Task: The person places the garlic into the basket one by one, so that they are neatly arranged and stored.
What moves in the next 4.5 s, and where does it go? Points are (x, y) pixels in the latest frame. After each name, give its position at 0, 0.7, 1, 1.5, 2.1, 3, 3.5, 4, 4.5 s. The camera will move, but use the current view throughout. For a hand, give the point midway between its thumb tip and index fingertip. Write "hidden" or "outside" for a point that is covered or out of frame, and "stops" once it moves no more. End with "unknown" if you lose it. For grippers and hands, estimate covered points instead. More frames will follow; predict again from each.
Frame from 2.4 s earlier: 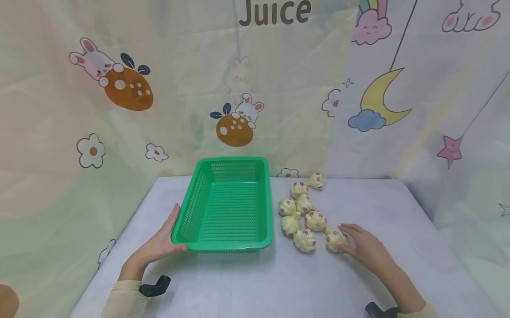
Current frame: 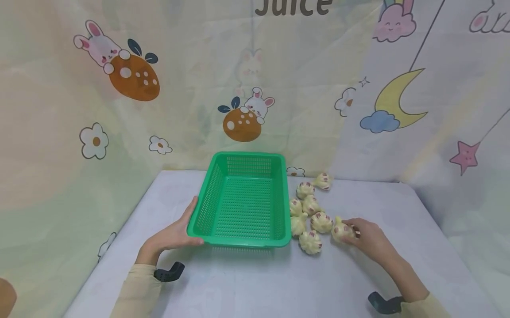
garlic bulb: (343, 231) (342, 217) (338, 210) (331, 196) (317, 183) (293, 171) (281, 167) (275, 162) (270, 162)
right hand: (345, 234) (346, 220) (344, 212) (338, 199) (322, 183) (299, 172) (286, 168) (281, 162) (276, 161)

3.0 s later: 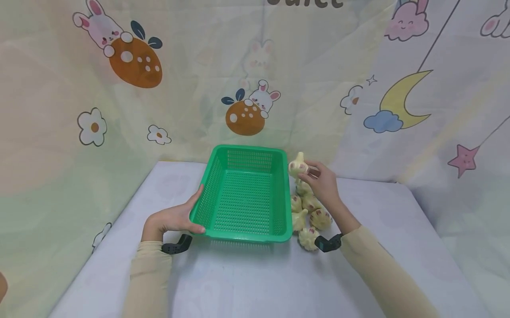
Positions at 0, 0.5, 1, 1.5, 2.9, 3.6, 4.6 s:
garlic bulb: (298, 168) (285, 163) (279, 158) (273, 157) (250, 159) (237, 167) (232, 173)
right hand: (303, 169) (290, 164) (284, 158) (279, 157) (256, 159) (242, 167) (238, 173)

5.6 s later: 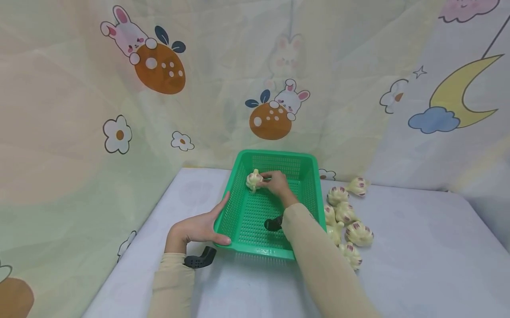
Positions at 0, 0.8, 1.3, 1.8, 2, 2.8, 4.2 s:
right hand: (259, 180) (258, 180) (260, 173) (262, 165) (269, 168) (342, 214) (350, 250)

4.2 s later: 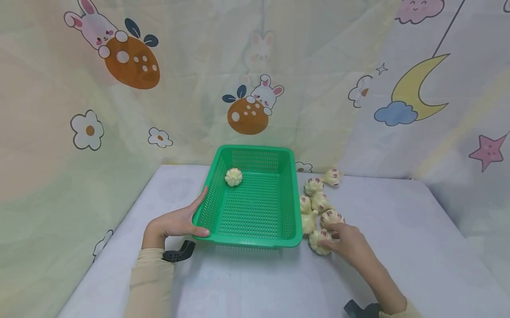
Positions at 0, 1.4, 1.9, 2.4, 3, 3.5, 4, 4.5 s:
garlic bulb: (320, 242) (320, 244) (321, 243) (322, 238) (322, 232) (322, 222) (312, 202) (292, 182)
right hand: (323, 237) (322, 244) (324, 242) (326, 237) (326, 232) (327, 223) (319, 203) (296, 182)

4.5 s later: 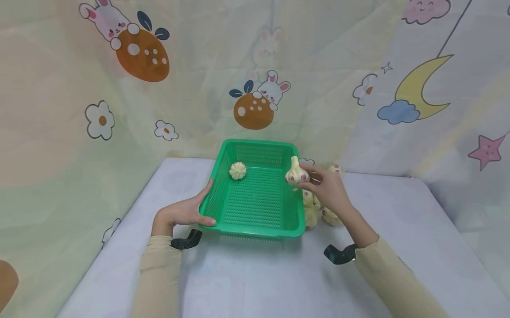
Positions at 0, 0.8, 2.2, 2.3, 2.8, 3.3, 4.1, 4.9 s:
garlic bulb: (297, 176) (277, 148) (261, 164) (260, 165) (257, 170) stops
right hand: (301, 176) (282, 146) (265, 163) (264, 165) (262, 168) (260, 168) (260, 169) (263, 161)

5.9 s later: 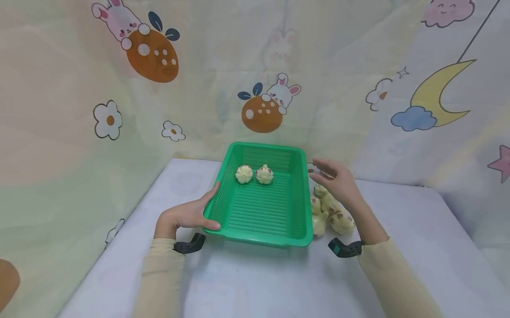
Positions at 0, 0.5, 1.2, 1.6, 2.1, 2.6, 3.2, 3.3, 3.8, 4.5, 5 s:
garlic bulb: (342, 223) (342, 223) (342, 223) (341, 223) (341, 222) (341, 222) (342, 221) (342, 220) (342, 216) (341, 210) (341, 207)
right hand: (314, 167) (342, 191) (345, 216) (344, 221) (343, 221) (344, 222) (345, 220) (345, 219) (344, 217) (344, 211) (345, 207)

